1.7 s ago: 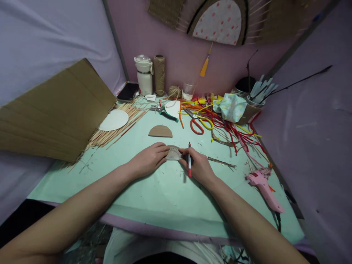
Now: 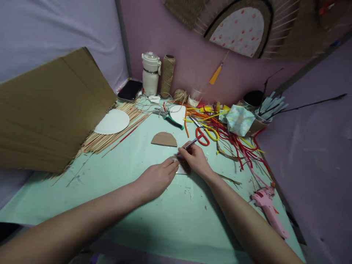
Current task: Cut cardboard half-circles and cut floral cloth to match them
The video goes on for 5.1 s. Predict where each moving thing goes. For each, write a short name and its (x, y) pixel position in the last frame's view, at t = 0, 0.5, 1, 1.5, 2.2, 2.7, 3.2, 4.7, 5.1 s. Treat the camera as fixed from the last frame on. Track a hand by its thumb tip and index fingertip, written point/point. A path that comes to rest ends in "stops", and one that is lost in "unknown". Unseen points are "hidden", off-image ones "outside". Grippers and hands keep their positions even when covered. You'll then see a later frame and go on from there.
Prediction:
red and silver pen: (189, 146) (189, 146) (189, 146) (191, 146) (191, 146) (187, 170) (195, 172) (210, 173) (213, 172)
clear plastic protractor: (178, 165) (178, 165) (178, 166) (178, 165) (178, 165) (179, 168) (177, 168) (180, 161) (184, 161)
left hand: (169, 173)/(179, 168) (168, 174)/(179, 168) (169, 173)/(180, 167) (169, 174)/(179, 167) (168, 174)/(180, 167) (174, 175)/(183, 171) (175, 174)/(172, 152) (173, 169)/(174, 146) (171, 155)/(171, 149)
right hand: (179, 148)/(182, 151) (179, 148)/(181, 152) (179, 149)/(181, 153) (179, 148)/(182, 153) (180, 147)/(183, 151) (182, 172)/(182, 165) (184, 175)/(189, 167) (194, 166)/(201, 162) (196, 165)/(204, 162)

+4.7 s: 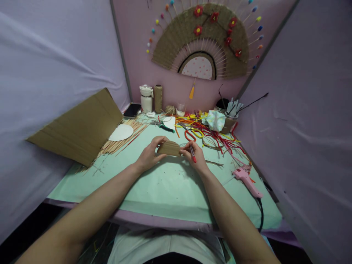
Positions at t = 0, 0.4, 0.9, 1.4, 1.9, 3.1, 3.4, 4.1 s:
red and silver pen: (193, 153) (194, 152) (196, 150) (193, 149) (175, 165) (178, 163) stops
clear plastic protractor: (171, 148) (174, 148) (186, 148) (185, 146) (167, 155) (169, 157) stops
brown cardboard half-circle: (169, 149) (171, 147) (168, 154) (170, 157) (165, 156) (168, 157) stops
left hand: (167, 155)/(165, 138) (164, 143)/(165, 143) (166, 152)/(164, 150) (165, 156)/(166, 150) (167, 150)/(167, 150) (167, 166)/(170, 156) stops
right hand: (180, 150)/(186, 148) (182, 149)/(188, 147) (188, 148)/(194, 145) (190, 149)/(194, 145) (169, 160)/(169, 159) (176, 161)/(172, 155) stops

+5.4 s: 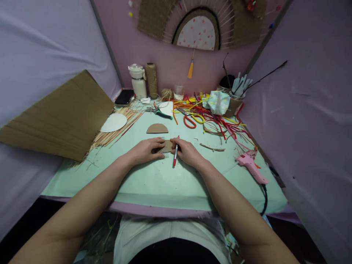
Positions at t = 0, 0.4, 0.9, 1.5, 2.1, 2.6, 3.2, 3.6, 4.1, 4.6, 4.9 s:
red and silver pen: (175, 153) (176, 152) (176, 152) (175, 153) (178, 137) (177, 138) (178, 142) (179, 148) (185, 144) (183, 142) (174, 147)
left hand: (164, 157)/(166, 146) (165, 157)/(166, 146) (164, 157)/(166, 146) (164, 157)/(166, 146) (164, 157)/(167, 147) (164, 157)/(166, 147) (164, 157)/(167, 147) (164, 157)/(166, 147) (164, 159)/(166, 147) (161, 142)/(163, 138) (165, 154)/(165, 134)
right hand: (174, 151)/(169, 145) (174, 151)/(169, 144) (174, 151)/(169, 145) (172, 149)/(170, 145) (171, 137)/(171, 139) (172, 137)/(171, 140) (173, 142)/(172, 145) (173, 147)/(174, 151) (178, 142)/(177, 145) (173, 141)/(174, 136) (166, 153)/(167, 143)

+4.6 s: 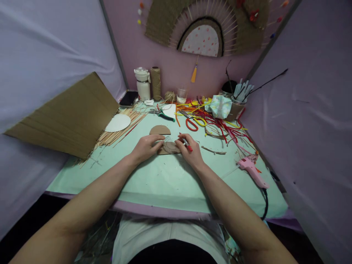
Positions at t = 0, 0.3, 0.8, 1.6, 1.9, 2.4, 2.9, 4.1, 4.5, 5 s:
red and silver pen: (186, 144) (176, 148) (197, 140) (194, 138) (191, 143) (172, 160) (176, 148) (176, 149) (178, 148) (182, 147)
clear plastic protractor: (170, 147) (169, 144) (177, 142) (183, 135) (175, 138) (162, 150) (165, 155) (167, 156) (169, 153) (169, 150)
left hand: (164, 143)/(166, 139) (167, 155)/(167, 136) (166, 153)/(168, 135) (168, 154)/(169, 136) (167, 143)/(165, 135) (165, 141)/(164, 138) (166, 146)/(165, 136) (158, 146)/(164, 138) (166, 158)/(170, 153) (171, 159)/(174, 150)
right hand: (176, 142)/(177, 138) (168, 154)/(170, 144) (192, 135)/(192, 133) (186, 137)/(190, 133) (183, 138)/(187, 136) (164, 158)/(164, 154) (166, 170)/(168, 138) (167, 166)/(167, 144) (168, 165)/(170, 139) (176, 159)/(178, 150)

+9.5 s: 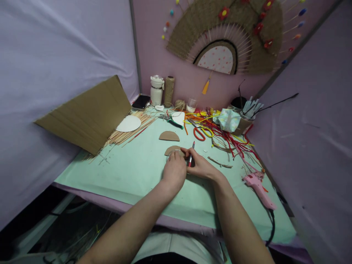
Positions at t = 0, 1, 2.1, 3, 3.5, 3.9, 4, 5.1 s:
red and silver pen: (191, 155) (191, 155) (191, 155) (193, 154) (203, 142) (180, 136) (179, 136) (174, 141)
right hand: (185, 168)/(188, 159) (185, 168)/(188, 159) (185, 168)/(187, 159) (186, 165)/(189, 154) (193, 140)/(192, 141) (170, 140)/(173, 143) (169, 141)/(172, 144) (168, 147)/(168, 149)

